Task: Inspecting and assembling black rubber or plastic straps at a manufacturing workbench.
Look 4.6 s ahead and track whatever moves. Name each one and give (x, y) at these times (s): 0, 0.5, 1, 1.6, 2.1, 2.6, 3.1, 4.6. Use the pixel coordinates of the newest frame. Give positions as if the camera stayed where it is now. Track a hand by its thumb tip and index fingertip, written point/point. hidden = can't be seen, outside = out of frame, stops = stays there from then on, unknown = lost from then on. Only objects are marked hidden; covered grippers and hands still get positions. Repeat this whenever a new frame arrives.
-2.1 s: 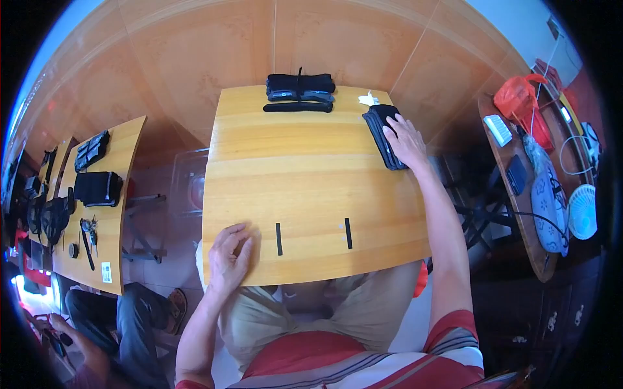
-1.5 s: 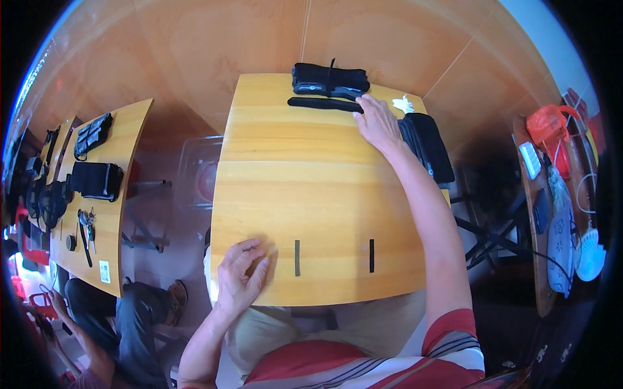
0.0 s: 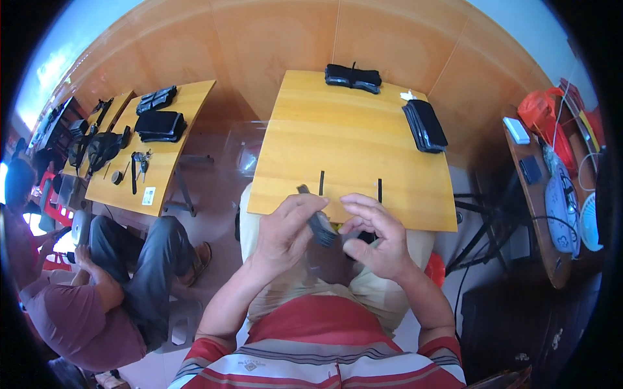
stack of black hook-and-loop straps: (317, 220) (312, 199) (304, 199) (311, 199) (313, 199) (312, 199) (311, 198) (305, 202)
left hand: (316, 221)/(325, 201) (331, 247)/(320, 220) (330, 226)/(332, 219) (335, 241)/(327, 236) (337, 245)/(330, 238) (338, 245)/(331, 241) (340, 240)/(331, 236) (341, 244)/(337, 228)
right hand: (347, 238)/(346, 213) (367, 230)/(362, 228) (349, 244)/(348, 235) (347, 242)/(343, 238) (348, 245)/(345, 241) (350, 247)/(347, 241) (351, 241)/(350, 233) (350, 240)/(354, 238)

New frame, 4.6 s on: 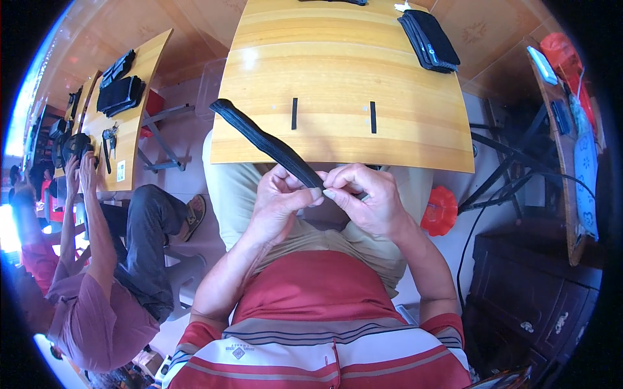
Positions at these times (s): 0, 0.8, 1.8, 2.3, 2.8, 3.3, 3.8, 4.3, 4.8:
stack of black hook-and-loop straps: (268, 144) (266, 144) (278, 146) (277, 150) (281, 152) (278, 154) (286, 155) (284, 152) (288, 156)
left hand: (318, 194)/(313, 172) (316, 193)/(313, 169) (320, 203)/(321, 185) (319, 203)/(320, 183) (323, 208)/(324, 189) (322, 207)/(322, 189) (315, 221)/(321, 203) (314, 217)/(319, 198) (318, 216)/(329, 193)
right hand: (331, 188)/(336, 186) (328, 194)/(329, 183) (325, 204)/(329, 195) (333, 200)/(330, 192) (330, 211)/(332, 198) (331, 207)/(334, 199) (334, 213)/(332, 208) (326, 211)/(325, 202) (324, 206)/(326, 200)

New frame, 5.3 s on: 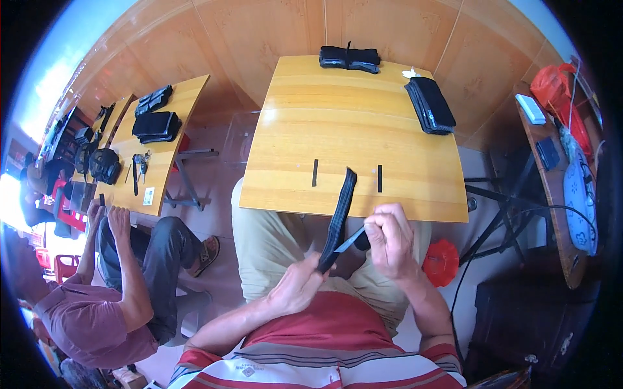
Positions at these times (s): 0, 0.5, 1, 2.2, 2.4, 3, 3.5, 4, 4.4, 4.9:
stack of black hook-and-loop straps: (338, 222) (280, 254) (261, 246) (263, 215) (261, 202) (284, 189) (290, 203) (292, 205) stops
single black hook-and-loop strap: (349, 240) (396, 84) (312, 105) (277, 103) stops
left hand: (315, 269)/(326, 260) (262, 288)/(270, 286) (254, 282)/(263, 280) (255, 258)/(270, 247) (262, 246)/(274, 234) (299, 240)/(311, 217) (312, 248)/(320, 230) (319, 250)/(323, 228) (322, 249)/(325, 227) (323, 253)/(327, 233)
right hand: (364, 224)/(369, 223) (448, 62)/(445, 66) (315, 120)/(316, 122) (277, 114)/(281, 107) (278, 133)/(280, 125) (296, 199)/(293, 186) (304, 208)/(299, 196) (307, 211)/(301, 199) (308, 211)/(302, 204) (309, 215)/(303, 210)

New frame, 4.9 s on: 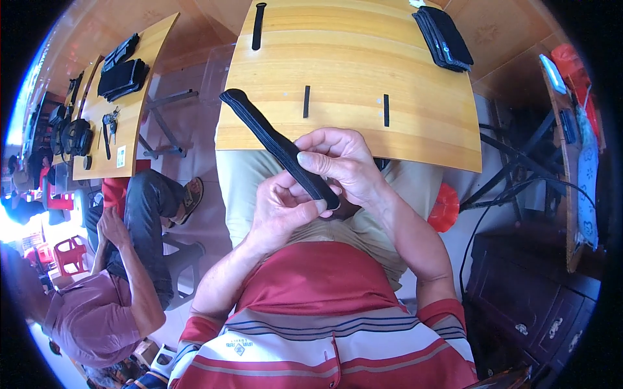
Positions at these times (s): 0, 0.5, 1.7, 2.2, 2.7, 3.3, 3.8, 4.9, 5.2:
stack of black hook-and-loop straps: (281, 149) (284, 154) (262, 154) (261, 163) (262, 156) (265, 160) (268, 155) (278, 160) (280, 162)
left hand: (322, 205)/(325, 178) (322, 205)/(326, 184) (314, 201)/(311, 183) (316, 207)/(315, 192) (317, 206)/(316, 189) (318, 205)/(314, 187) (314, 208)/(311, 191) (311, 208)/(313, 186) (313, 216)/(318, 195)
right hand: (303, 155)/(294, 150) (303, 158)/(295, 153) (331, 201)/(326, 195) (331, 203)/(334, 202) (328, 204)/(332, 198) (330, 204)/(330, 197) (329, 206)/(330, 203) (326, 206)/(330, 198) (328, 214)/(330, 208)

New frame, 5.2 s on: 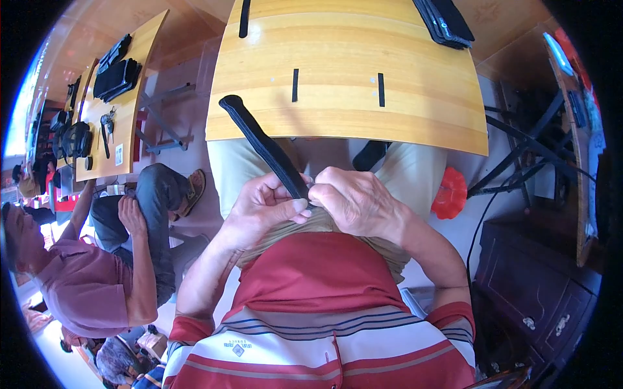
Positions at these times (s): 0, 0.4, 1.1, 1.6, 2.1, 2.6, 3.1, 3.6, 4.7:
stack of black hook-and-loop straps: (267, 149) (272, 147) (265, 148) (267, 149) (299, 142) (288, 168) (238, 183) (239, 176) (231, 153)
single black hook-and-loop strap: hidden hidden hidden hidden hidden (365, 42) outside (301, 16) (255, 4)
left hand: (303, 204)/(309, 182) (306, 210)/(312, 186) (301, 205)/(308, 183) (304, 216)/(312, 197) (295, 217)/(307, 194) (265, 232)/(271, 226) (243, 235)/(247, 230) (244, 224)/(247, 221) (224, 188)/(249, 183)
right hand: (319, 201)/(320, 195) (316, 201)/(319, 196) (307, 206)/(306, 188) (317, 193)/(318, 190) (305, 201)/(310, 195) outside outside (320, 40)/(321, 35) (274, 21)/(276, 15)

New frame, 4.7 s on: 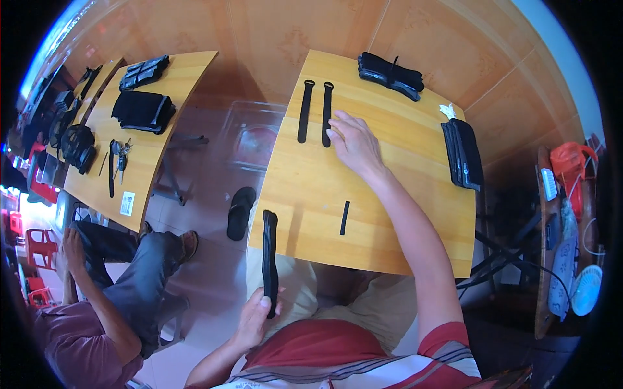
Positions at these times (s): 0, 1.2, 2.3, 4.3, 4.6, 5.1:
stack of black hook-and-loop straps: (270, 263) (303, 260) (306, 264) (297, 280) stops
left hand: (265, 298)/(281, 291) (337, 301)/(337, 273) (337, 301)/(339, 279) (341, 305)/(340, 292) stops
right hand: (333, 134)/(333, 125) (348, 300)/(346, 290) (349, 303)/(350, 294) (352, 307)/(349, 298) (353, 306)/(350, 299) (350, 308)/(353, 304)

